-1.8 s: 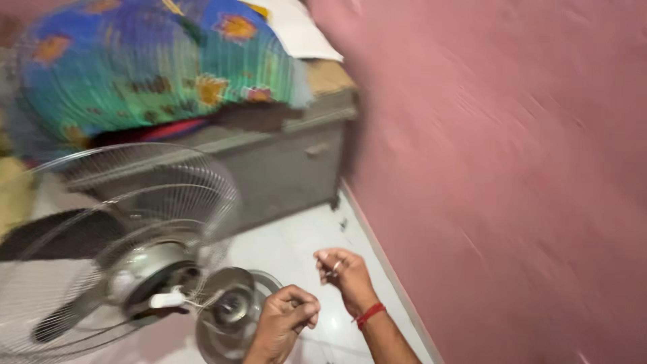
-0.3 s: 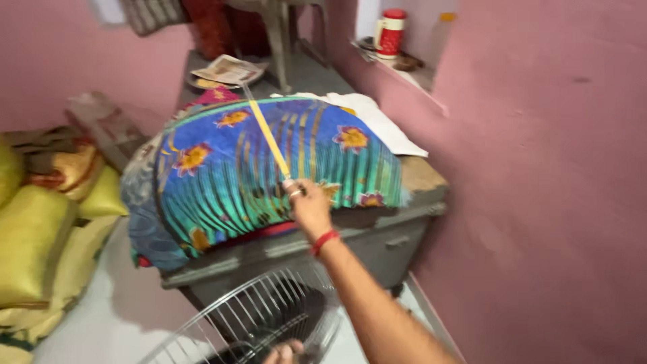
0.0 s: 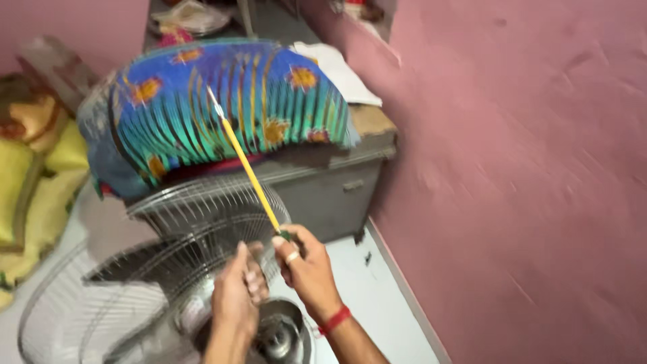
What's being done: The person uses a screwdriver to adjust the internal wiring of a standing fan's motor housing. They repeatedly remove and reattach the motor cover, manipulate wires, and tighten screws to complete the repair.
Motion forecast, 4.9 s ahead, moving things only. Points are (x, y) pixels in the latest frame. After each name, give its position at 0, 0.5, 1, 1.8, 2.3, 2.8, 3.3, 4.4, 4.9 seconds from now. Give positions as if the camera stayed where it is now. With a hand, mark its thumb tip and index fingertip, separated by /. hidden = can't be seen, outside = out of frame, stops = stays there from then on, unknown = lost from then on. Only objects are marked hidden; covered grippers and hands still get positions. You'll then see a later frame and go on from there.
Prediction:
long yellow screwdriver with green handle: (255, 182) outside outside outside outside outside outside (322, 346) (327, 355)
white cylindrical fan capacitor: (243, 342) (243, 342) (243, 342) (240, 336) (241, 334) (233, 332) (228, 318) stops
left hand: (243, 246)/(261, 247) (257, 334)/(264, 330) (248, 313)/(250, 313) (246, 312)/(245, 317) (249, 312)/(245, 319) (247, 306)/(242, 312) (246, 305)/(245, 309) (250, 297)/(243, 303) (248, 296)/(240, 304)
right hand: (279, 237)/(273, 235) outside outside outside outside outside outside (343, 362)/(336, 343) (343, 362)/(343, 350)

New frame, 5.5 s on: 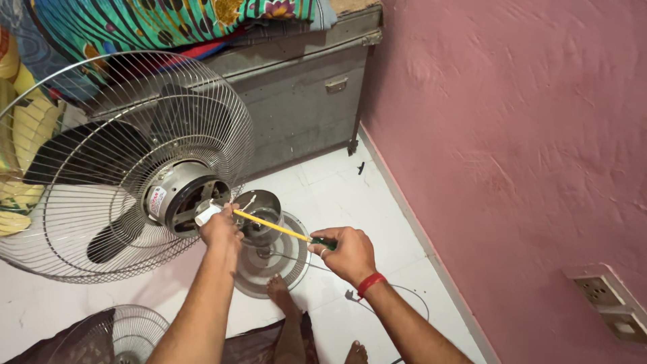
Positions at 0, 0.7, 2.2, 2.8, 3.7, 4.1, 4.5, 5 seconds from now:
long yellow screwdriver with green handle: (277, 227) (275, 242) (302, 235) (328, 226) (263, 201) (269, 200) (266, 216) (263, 217)
white cylindrical fan capacitor: (207, 214) (208, 218) hidden (235, 218) (247, 222) (246, 222) (243, 222) hidden
left hand: (229, 203)/(234, 208) (223, 208)/(236, 208) (218, 208)/(217, 209) (227, 209)/(228, 207) (232, 220)/(231, 217) (234, 212)/(233, 205) (224, 195)/(233, 199) (224, 214)/(230, 218)
right hand: (310, 248)/(313, 238) (303, 261)/(308, 259) (333, 264)/(337, 255) (318, 261)/(321, 261) (239, 232)/(245, 226) (240, 229)/(249, 226) (240, 231)/(243, 229) (244, 242)/(242, 232)

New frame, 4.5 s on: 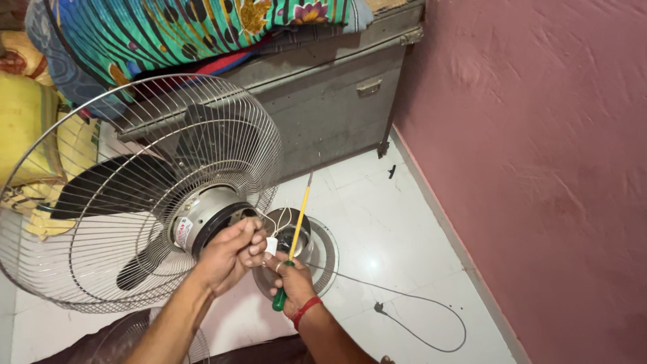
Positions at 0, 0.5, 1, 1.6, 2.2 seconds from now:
small metal screws: hidden (258, 256) (257, 259) (272, 266) (280, 269)
left hand: (251, 224)/(261, 229) (253, 255)/(260, 257) (246, 244)/(261, 245) (221, 239)/(289, 238) (225, 243)/(299, 243)
right hand: (268, 258)/(271, 253) (272, 269)/(269, 257) (273, 267)/(274, 259) (280, 261)/(274, 259) (285, 262)/(277, 260)

